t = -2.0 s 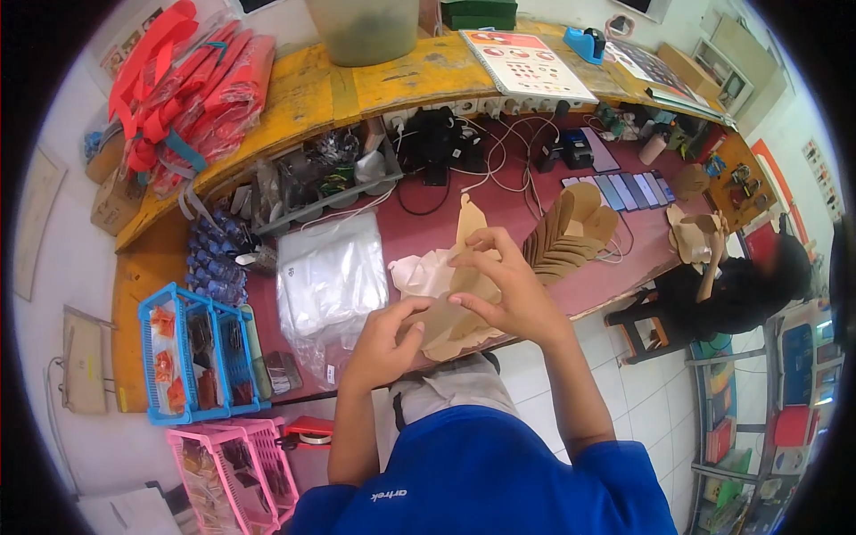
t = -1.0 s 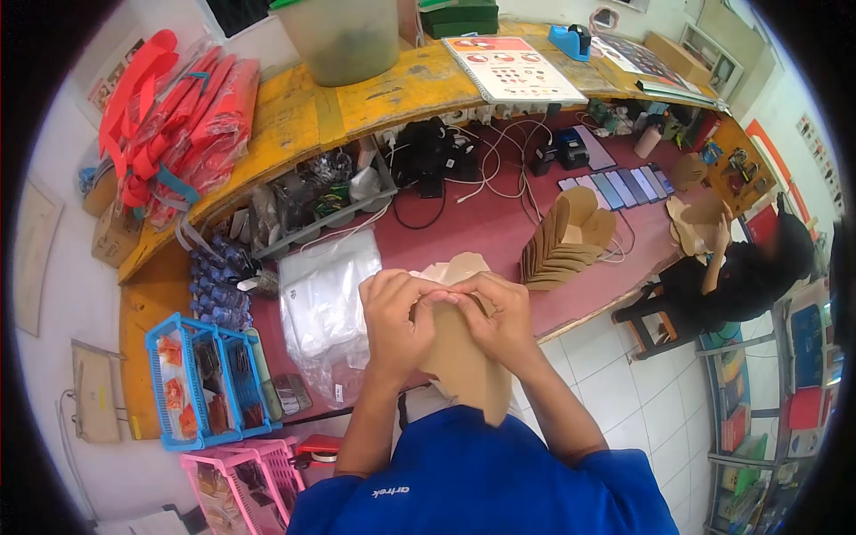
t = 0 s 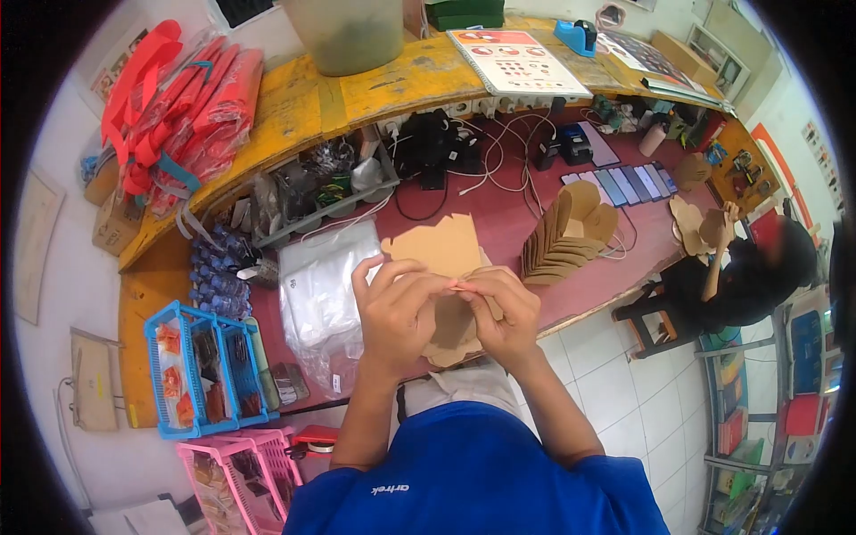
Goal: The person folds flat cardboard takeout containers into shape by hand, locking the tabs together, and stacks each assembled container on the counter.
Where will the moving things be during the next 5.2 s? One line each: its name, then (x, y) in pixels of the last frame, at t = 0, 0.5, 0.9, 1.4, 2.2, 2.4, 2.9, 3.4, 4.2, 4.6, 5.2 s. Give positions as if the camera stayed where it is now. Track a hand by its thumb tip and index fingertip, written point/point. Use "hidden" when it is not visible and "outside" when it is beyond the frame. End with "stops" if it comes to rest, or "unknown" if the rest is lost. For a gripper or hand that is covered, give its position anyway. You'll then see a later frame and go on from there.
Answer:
brown cardboard takeout container: (441, 261) (439, 267) (433, 248) (421, 245) (417, 249) (422, 253) (435, 254) (431, 261) (465, 322) (472, 327) (474, 286)
left hand: (436, 286)/(442, 289) (401, 279)/(417, 259) (422, 291)/(423, 261) (420, 301)/(419, 267) (437, 295)/(431, 269) (438, 294)/(432, 268) (463, 300)/(460, 277) (455, 303)/(450, 281) (438, 350)/(436, 294) (461, 323)/(462, 309) (457, 308)/(449, 301)
right hand: (467, 291)/(463, 283) (464, 333)/(458, 323) (469, 331)/(475, 323) (470, 300)/(475, 296) (469, 290)/(476, 274) (477, 289)/(484, 273) (481, 294)/(489, 286) (471, 299)/(479, 291) (497, 296)/(500, 284) (488, 303)/(486, 290) (471, 311)/(474, 300)

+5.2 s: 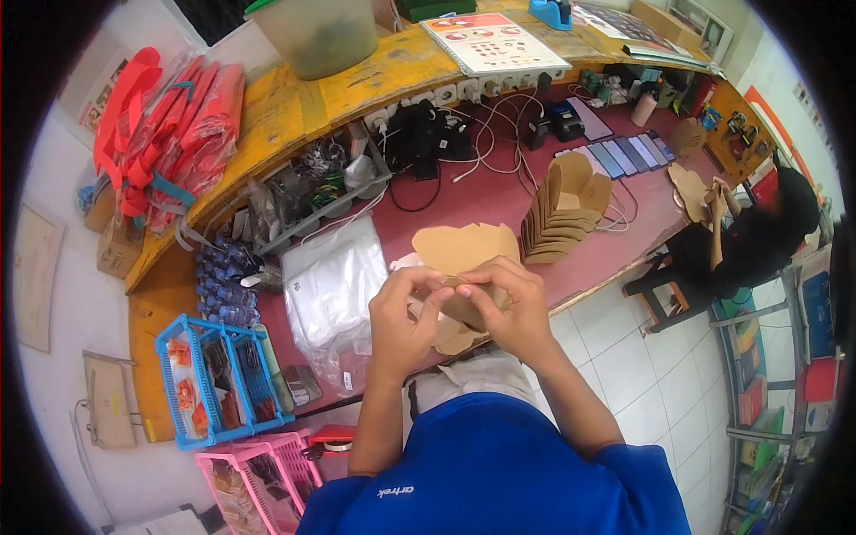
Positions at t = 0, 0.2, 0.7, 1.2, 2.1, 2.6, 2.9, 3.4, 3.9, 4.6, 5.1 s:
brown cardboard takeout container: (463, 265) (456, 281) (450, 312) (447, 299) (434, 332) (429, 325) (427, 321) (431, 315) (436, 321) (437, 317) (436, 309)
left hand: (448, 289)/(439, 283) (451, 289)/(448, 285) (438, 277)/(434, 274) (394, 300)/(398, 278) (434, 323)/(440, 292) (431, 321)/(440, 286) (433, 311)/(434, 276) (439, 311)/(441, 282) (442, 315)/(448, 294) (438, 309)/(446, 295) (439, 306)/(445, 293)
right hand: (462, 291)/(464, 279) (461, 292)/(464, 284) (463, 283)/(464, 278) (478, 261)/(484, 257) (482, 318)/(454, 299) (481, 309)/(449, 298) (477, 303)/(443, 293) (461, 296)/(458, 284) (467, 296)/(466, 287) (455, 302)/(461, 289) (455, 306)/(459, 298)

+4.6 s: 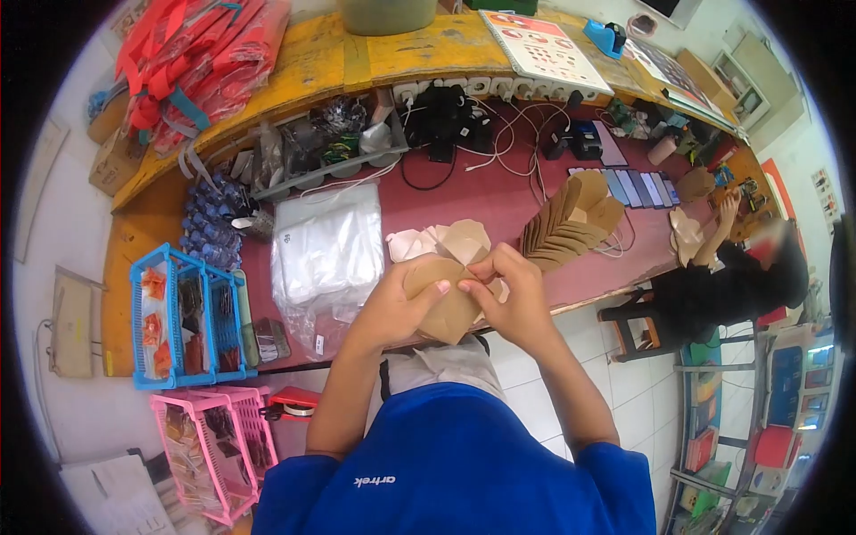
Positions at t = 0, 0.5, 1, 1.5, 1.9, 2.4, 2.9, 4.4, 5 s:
brown cardboard takeout container: (444, 294) (446, 286) (450, 291) (448, 271) (466, 254) (466, 261) (468, 283) (484, 279) (498, 274)
left hand: (447, 286)/(457, 274) (451, 283)/(458, 272) (407, 339)/(425, 340) (452, 321)/(452, 267) (443, 277)/(447, 259) (452, 282)/(456, 267) (458, 267)/(451, 254) (474, 259)/(475, 257) (478, 247)/(478, 247)
right hand: (465, 283)/(474, 272) (466, 287)/(472, 280) (516, 260)/(517, 209) (483, 288)/(483, 274) (472, 266)/(489, 223) (467, 281)/(474, 247) (478, 275)/(480, 266) (491, 268)/(492, 260) (506, 264)/(508, 259)

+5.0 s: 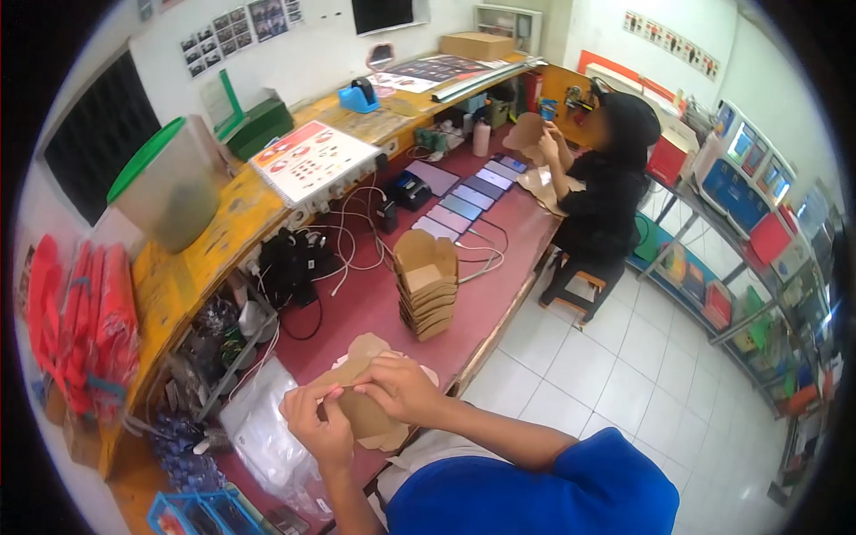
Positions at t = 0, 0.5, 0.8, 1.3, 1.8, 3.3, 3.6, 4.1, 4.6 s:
brown cardboard takeout container: (361, 397) (375, 396) (370, 396) (332, 397) (315, 383) (321, 381) (323, 385) (333, 388) (334, 423)
left hand: (333, 389)/(332, 390) (351, 379)/(353, 377) (315, 394)/(299, 382) (300, 415)/(332, 389) (326, 399)/(319, 375) (341, 401)/(342, 384) (336, 401)/(333, 384) (351, 404)/(344, 384) (334, 461)/(334, 410)
right hand: (361, 387)/(360, 381) (377, 381)/(375, 373) (391, 361)/(391, 356) (376, 410)/(361, 413) (353, 403)/(355, 395) (354, 381)/(358, 373) (363, 379)/(355, 372) (366, 379)/(362, 369) (373, 427)/(355, 403)

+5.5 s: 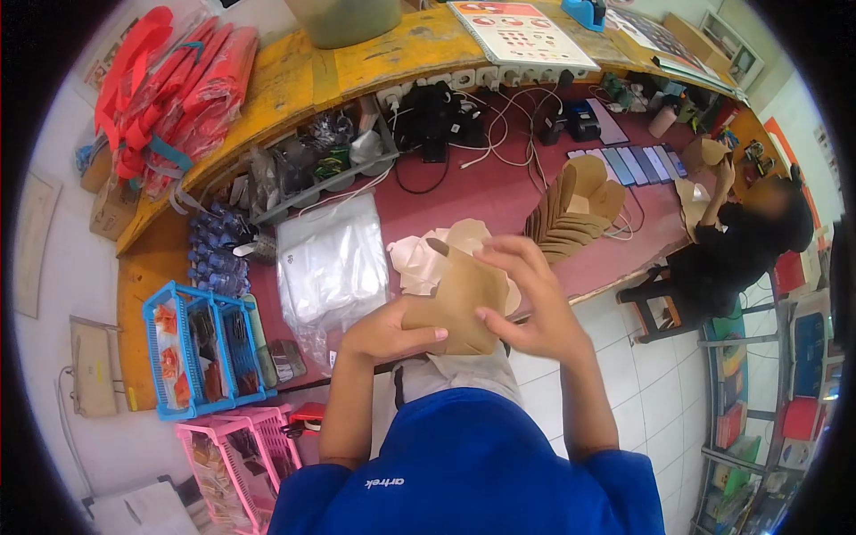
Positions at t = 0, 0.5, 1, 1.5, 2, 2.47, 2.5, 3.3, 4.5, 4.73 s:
brown cardboard takeout container: (459, 304) (456, 300) (454, 306) (456, 320) (456, 309) (436, 312) (436, 313) (442, 312) (443, 300) (443, 304)
left hand: (444, 339)/(460, 318) (447, 331)/(455, 296) (447, 327)/(457, 290) (456, 278)/(454, 276) (448, 275)/(445, 265) (415, 313)/(429, 282) (420, 318)/(436, 284) (436, 317)/(446, 283) (442, 301)/(455, 280) (445, 303)/(458, 282)
right hand: (482, 310)/(482, 259) (480, 293)/(478, 261) (473, 292)/(473, 272) (467, 284)/(468, 275) (467, 282)/(469, 275) (477, 281)/(477, 273) (476, 283)/(475, 274) (491, 314)/(470, 298) (476, 282)/(472, 267) (471, 291)/(476, 283)

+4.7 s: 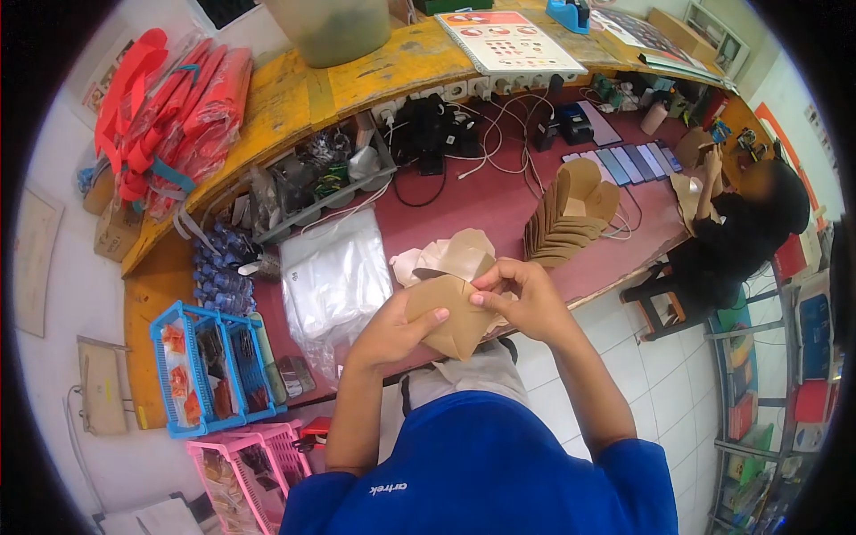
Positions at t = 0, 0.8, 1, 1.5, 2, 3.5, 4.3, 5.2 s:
brown cardboard takeout container: (447, 313) (432, 301) (435, 299) (445, 298) (489, 299) (606, 170) (593, 179) (583, 184)
left hand: (448, 312)/(460, 291) (443, 315)/(449, 293) (438, 336)/(447, 318) (472, 359)/(484, 338) (475, 353)/(436, 252) (591, 190)/(579, 123) (581, 214)/(563, 151) (574, 213)/(560, 156)
right hand: (473, 299)/(478, 291) (462, 306)/(469, 296) (464, 333)/(471, 314) (490, 299)/(492, 287) (532, 300)/(526, 276) (612, 204)/(620, 160) (611, 214)/(608, 169) (605, 221)/(596, 160)

